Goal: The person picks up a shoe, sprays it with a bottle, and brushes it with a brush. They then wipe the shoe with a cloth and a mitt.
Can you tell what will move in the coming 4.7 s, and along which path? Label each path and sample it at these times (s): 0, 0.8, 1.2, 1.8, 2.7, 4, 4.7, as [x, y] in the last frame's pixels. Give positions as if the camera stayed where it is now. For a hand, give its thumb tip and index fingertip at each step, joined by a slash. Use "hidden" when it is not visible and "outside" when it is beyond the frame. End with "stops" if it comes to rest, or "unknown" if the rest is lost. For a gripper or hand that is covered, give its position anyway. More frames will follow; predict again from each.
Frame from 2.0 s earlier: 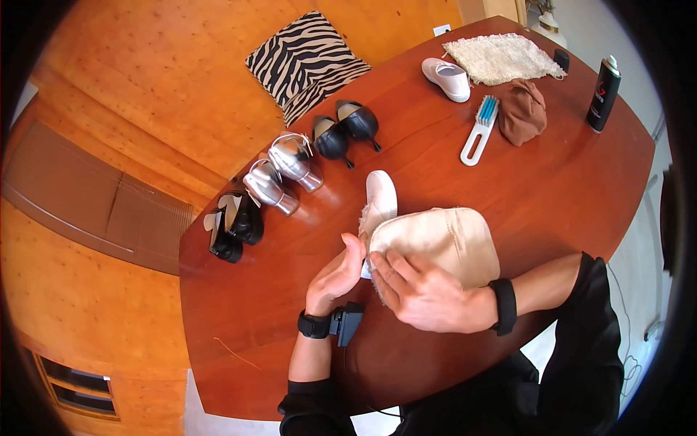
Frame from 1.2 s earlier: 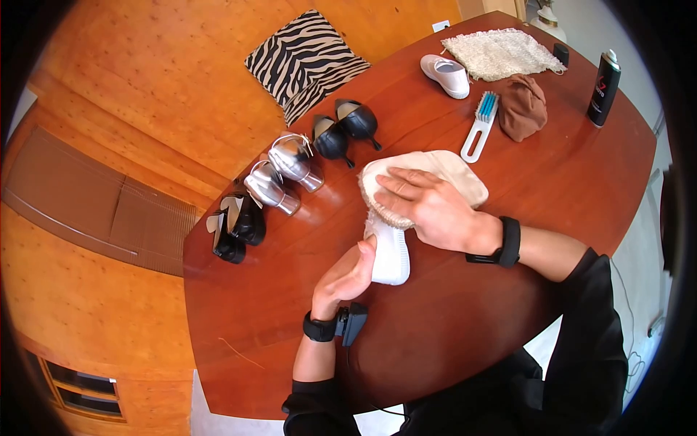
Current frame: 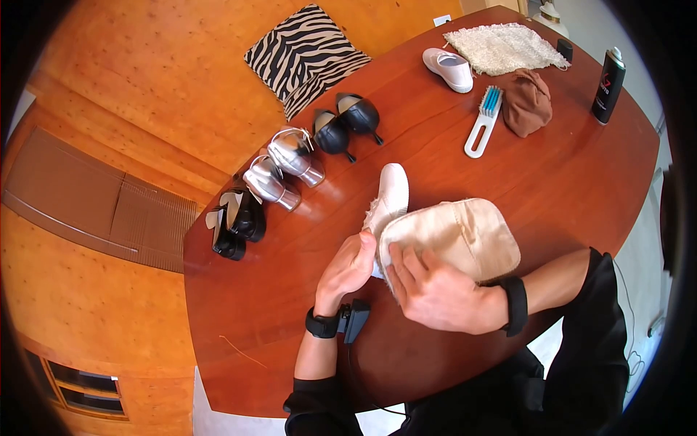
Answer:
white lace-up sneaker: [384, 213] [389, 221] [387, 222] [394, 228] [386, 227] [389, 228] [395, 235]
beige polishing mitt: [448, 245] [456, 193] [451, 199] [465, 216] [446, 195] [460, 203] [449, 181]
left hand: [364, 231]/[381, 235] [392, 235]/[384, 248] [414, 259]/[393, 246] [430, 271]/[397, 260] [394, 247]/[379, 253] [412, 262]/[395, 255] [441, 281]/[404, 265]
right hand: [415, 288]/[400, 262] [423, 214]/[420, 196] [419, 229]/[410, 207] [434, 241]/[423, 221] [422, 229]/[404, 203] [437, 232]/[416, 215] [444, 204]/[412, 192]

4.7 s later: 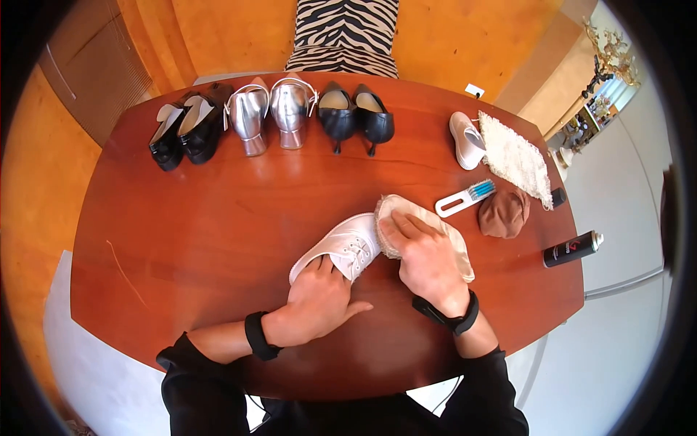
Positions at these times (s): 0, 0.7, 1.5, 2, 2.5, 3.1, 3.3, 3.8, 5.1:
white lace-up sneaker: [345, 247] [343, 247] [343, 251] [344, 252] [344, 251] [343, 251] [343, 251] [343, 246] [358, 256]
left hand: [366, 309]/[338, 277] [373, 310]/[345, 266] [372, 315]/[337, 279] [372, 316]/[334, 287] [372, 318]/[335, 284] [370, 316]/[333, 287] [370, 313]/[333, 284] [358, 302]/[338, 265] [383, 307]/[362, 261]
right hand: [406, 250]/[388, 224] [398, 252]/[382, 231] [403, 249]/[386, 226] [407, 242]/[389, 220] [408, 244]/[390, 221] [409, 245]/[389, 221] [408, 246]/[388, 222] [407, 250]/[387, 226] [397, 257]/[387, 250]

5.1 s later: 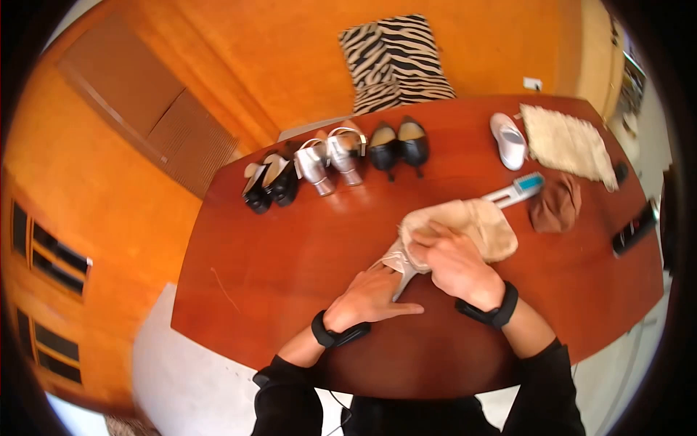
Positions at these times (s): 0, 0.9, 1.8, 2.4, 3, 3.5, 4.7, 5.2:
white lace-up sneaker: [399, 263] [404, 256] [398, 272] [396, 278] [397, 283] [392, 271] [411, 283] [381, 276]
beige polishing mitt: [457, 232] [454, 218] [444, 224] [444, 226] [447, 218] [416, 248] [432, 229] [399, 277]
left hand: [420, 308]/[405, 268] [415, 313]/[404, 267] [406, 328]/[388, 297] [402, 326]/[388, 303] [404, 320]/[398, 300] [408, 305]/[413, 286] [398, 290]/[422, 275] [350, 248]/[412, 236]
right hand: [432, 261]/[423, 256] [456, 233]/[429, 216] [465, 248]/[431, 223] [468, 247]/[434, 223] [469, 232]/[440, 210] [443, 275]/[399, 248] [460, 258]/[423, 228] [428, 301]/[380, 274]

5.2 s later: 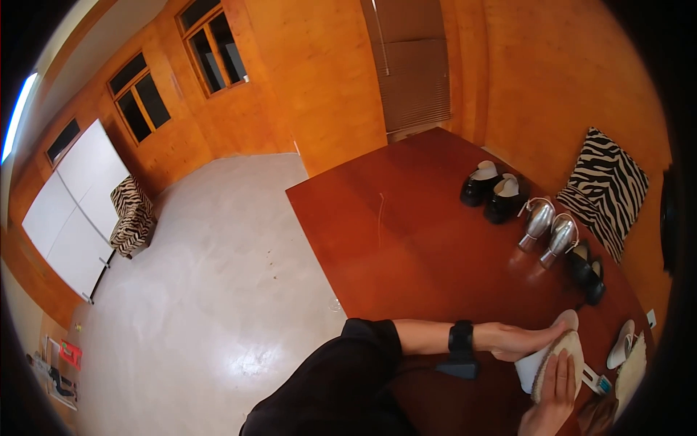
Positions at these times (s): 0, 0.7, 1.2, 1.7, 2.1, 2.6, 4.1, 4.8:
white lace-up sneaker: [539, 354] [542, 377] [560, 336] [546, 379] [541, 368] [561, 329] [555, 328] [555, 331]
beige polishing mitt: [560, 368] [583, 358] [563, 384] [587, 357] [576, 371] [559, 383] [565, 367] [557, 385]
left hand: [559, 323]/[568, 348] [544, 355]/[542, 376] [558, 316]/[560, 346] [525, 379]/[535, 381] [548, 335]/[551, 361] [554, 302]/[557, 333] [557, 318]/[555, 329] [557, 321]/[554, 335]
right hand: [552, 397]/[555, 356] [574, 384]/[580, 347] [537, 399]/[548, 369] [576, 370]/[585, 344] [552, 386]/[563, 355] [527, 395]/[537, 367] [544, 382]/[552, 348] [529, 394]/[540, 367]

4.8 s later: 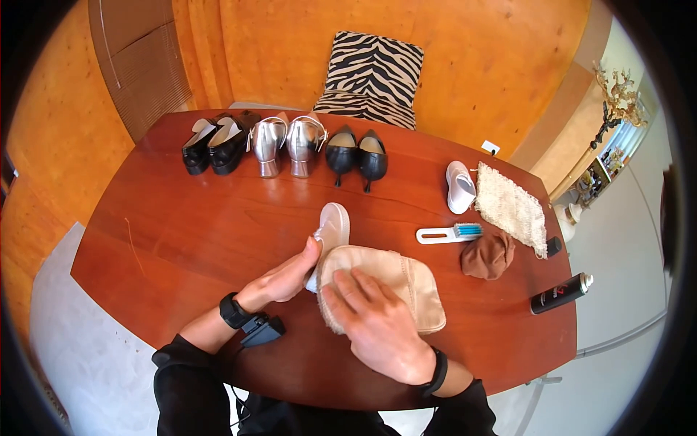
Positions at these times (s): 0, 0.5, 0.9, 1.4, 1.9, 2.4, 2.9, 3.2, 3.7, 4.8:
white lace-up sneaker: [330, 240] [336, 257] [352, 280] [340, 287] [342, 273] [332, 275] [303, 290] [340, 297] [302, 302] [388, 313]
beige polishing mitt: [380, 289] [386, 265] [401, 264] [376, 270] [406, 268] [375, 268] [349, 283] [372, 277] [352, 282] [348, 286]
left hand: [310, 235]/[342, 239] [313, 252]/[343, 242] [352, 336]/[332, 310] [358, 324]/[347, 293] [328, 302]/[331, 287] [322, 306]/[310, 287] [343, 350]/[342, 306] [334, 345]/[322, 312] [334, 345]/[328, 322] [330, 355]/[330, 332]
right hand: [351, 318]/[336, 288] [367, 284]/[351, 254] [380, 273]/[366, 254] [363, 288]/[333, 260] [383, 274]/[373, 254] [367, 282]/[352, 255] [343, 309]/[319, 282] [385, 306]/[376, 282] [341, 314]/[328, 284] [335, 323]/[311, 300]

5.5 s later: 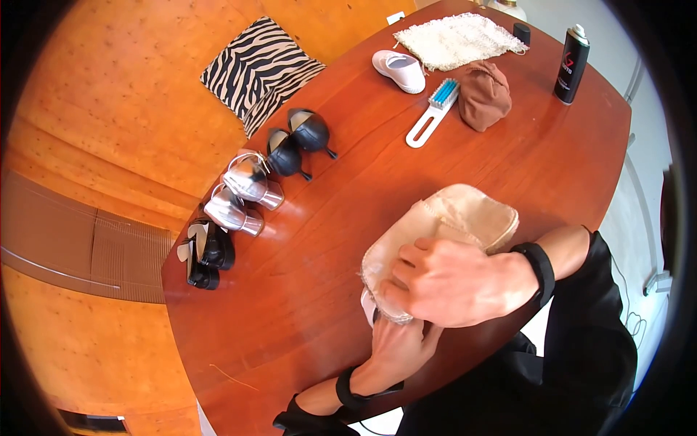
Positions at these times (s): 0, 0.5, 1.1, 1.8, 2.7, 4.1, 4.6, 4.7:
white lace-up sneaker: [370, 303] [373, 308] [357, 281] [356, 300] [360, 294] hidden [386, 268] [385, 269]
beige polishing mitt: [436, 246] [433, 255] [427, 234] [425, 246] [431, 275] [413, 267] [468, 198] [463, 198]
left hand: [440, 322]/[428, 299] [430, 297]/[426, 282] [414, 290]/[406, 271] [437, 313]/[430, 281] [438, 310]/[432, 289] [443, 310]/[440, 286] [445, 300]/[408, 297] [444, 299]/[407, 297]
right hand: [418, 300]/[406, 285] [423, 297]/[411, 288] [419, 282]/[396, 267] [419, 325]/[396, 307] [414, 342]/[397, 326] [368, 329]/[364, 315] [426, 238]/[425, 229] [422, 242]/[420, 233]

